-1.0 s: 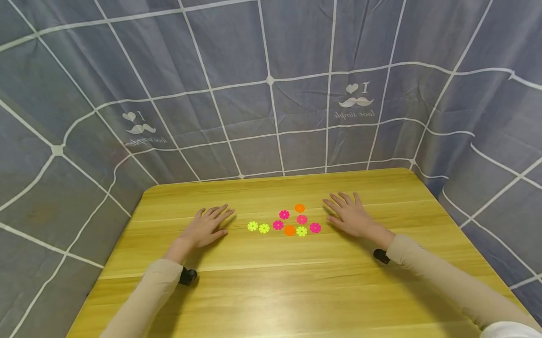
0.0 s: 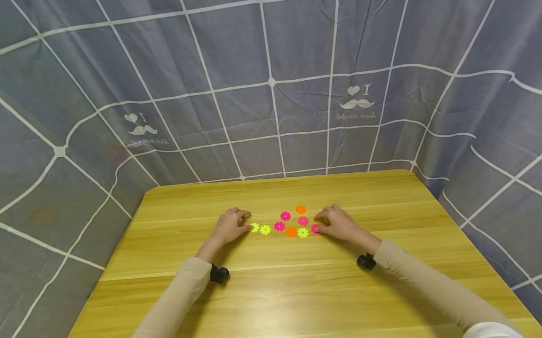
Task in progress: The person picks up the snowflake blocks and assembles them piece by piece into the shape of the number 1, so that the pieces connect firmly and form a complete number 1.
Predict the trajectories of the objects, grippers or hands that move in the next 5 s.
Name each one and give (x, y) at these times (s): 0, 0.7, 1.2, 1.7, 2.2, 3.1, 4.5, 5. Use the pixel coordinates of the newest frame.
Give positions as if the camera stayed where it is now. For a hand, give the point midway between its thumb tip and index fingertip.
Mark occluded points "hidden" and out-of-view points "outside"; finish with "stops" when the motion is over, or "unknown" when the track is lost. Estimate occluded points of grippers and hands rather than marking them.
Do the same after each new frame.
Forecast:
yellow snowflake block: (254, 227) (254, 226) (254, 226) (255, 227) (255, 226) (262, 216) (282, 216) (283, 215)
magenta snowflake block: (316, 228) (316, 227) (316, 227) (316, 226) (316, 226) (310, 214) (288, 211) (289, 208)
left hand: (249, 221) (251, 227) (251, 228) (253, 229) (252, 228) (258, 216) (278, 213) (279, 213)
right hand: (313, 225) (313, 227) (312, 228) (312, 228) (313, 227) (306, 212) (287, 207) (288, 206)

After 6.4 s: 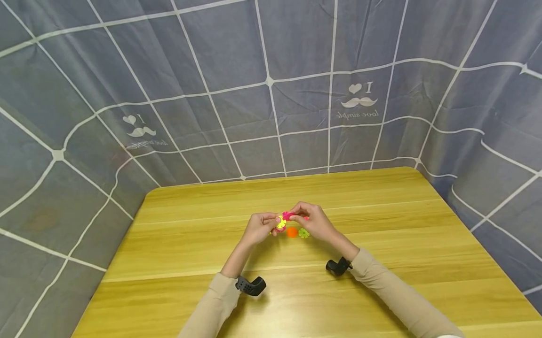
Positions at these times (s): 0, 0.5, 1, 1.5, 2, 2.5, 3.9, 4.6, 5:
yellow snowflake block: (282, 223) (282, 223) (283, 224) (283, 225) (278, 221) (268, 222) (246, 227) stops
magenta snowflake block: (288, 216) (287, 216) (288, 217) (287, 218) (284, 217) (277, 218) (248, 217) stops
left hand: (278, 219) (279, 220) (280, 220) (279, 221) (277, 220) (273, 222) (245, 220) stops
right hand: (286, 217) (286, 218) (288, 219) (286, 221) (283, 220) (276, 217) (263, 225) stops

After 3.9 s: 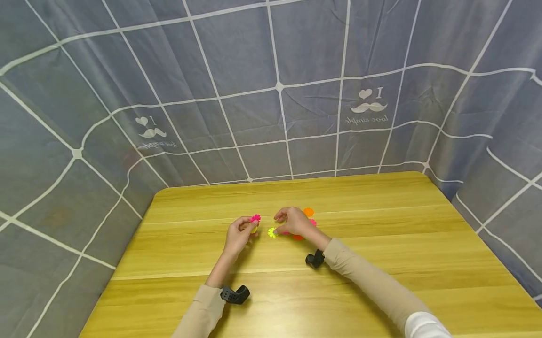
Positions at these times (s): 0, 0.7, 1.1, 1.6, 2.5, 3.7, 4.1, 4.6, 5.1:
yellow snowflake block: (254, 229) (255, 230) (255, 231) (258, 231) (267, 233) hidden hidden hidden hidden
magenta snowflake block: (256, 219) (257, 218) (257, 220) (260, 221) (271, 223) (285, 220) (285, 219) stops
yellow snowflake block: (272, 233) (272, 230) (273, 229) (276, 230) (284, 218) (291, 212) stops
left hand: (253, 222) (254, 221) (255, 223) (257, 223) (269, 225) (283, 224) (283, 223) (284, 221) (283, 218)
right hand: (271, 227) (270, 231) (269, 231) (272, 232) (280, 217) (287, 208) stops

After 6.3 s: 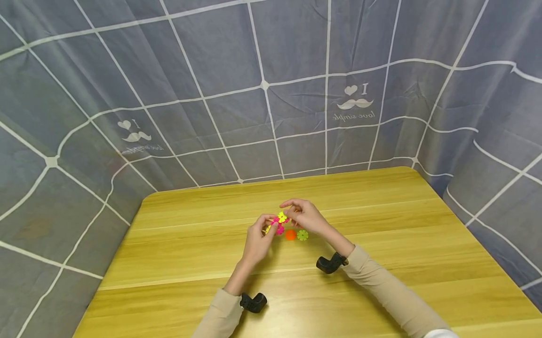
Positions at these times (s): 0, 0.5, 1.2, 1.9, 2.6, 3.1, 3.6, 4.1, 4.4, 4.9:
magenta snowflake block: (275, 221) (272, 226) (265, 229) (265, 230) (266, 230) (266, 231) (266, 227) hidden hidden hidden
yellow snowflake block: (282, 217) (280, 222) (275, 225) (274, 226) (275, 226) (275, 226) (275, 222) stops
pink snowflake block: hidden hidden (302, 224) (302, 223) (303, 222) (304, 222) (302, 218) (297, 208) (292, 209) (287, 211)
right hand: (279, 210) (280, 214) (298, 213) (298, 222) (301, 225) (302, 222) (300, 217) (295, 208) (289, 206) (284, 207)

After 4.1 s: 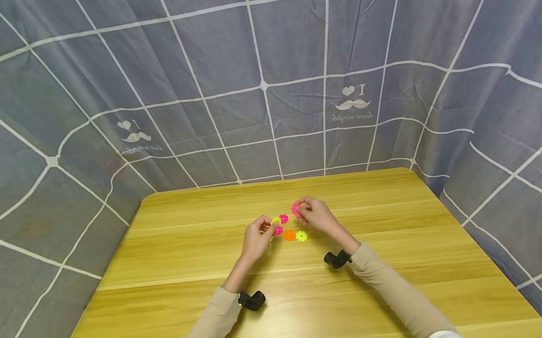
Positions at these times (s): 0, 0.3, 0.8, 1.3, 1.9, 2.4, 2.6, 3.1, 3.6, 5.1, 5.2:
yellow snowflake block: (276, 222) (277, 219) (278, 219) (277, 219) (277, 221) (276, 222) (276, 221) (277, 222) (276, 223) (260, 229) (259, 228)
pink snowflake block: (296, 208) (291, 209) (286, 211) (285, 213) (284, 214) (283, 218) (283, 218) (282, 220) (283, 220) (266, 223) (266, 223)
right hand: (294, 208) (289, 206) (284, 207) (281, 209) (282, 211) (281, 215) (281, 216) (281, 217) (280, 214) (292, 228) (292, 231)

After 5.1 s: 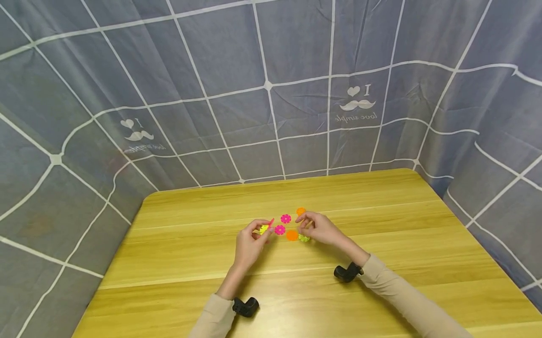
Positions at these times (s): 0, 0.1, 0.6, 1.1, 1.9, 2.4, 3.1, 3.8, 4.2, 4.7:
pink snowflake block: (270, 223) (269, 224) (271, 224) (273, 225) (275, 226) (277, 225) (281, 225) stops
yellow snowflake block: (304, 238) (304, 238) (303, 236) (304, 237) (301, 228) (299, 221) (291, 218) (288, 219) (286, 217) (288, 221)
left hand: (270, 227) (269, 227) (269, 227) (271, 228) (273, 230) (276, 228) (280, 229) stops
right hand: (295, 228) (296, 231) (299, 236) (300, 239) (302, 230) (296, 220) (288, 214) (286, 216) (285, 215) (287, 220)

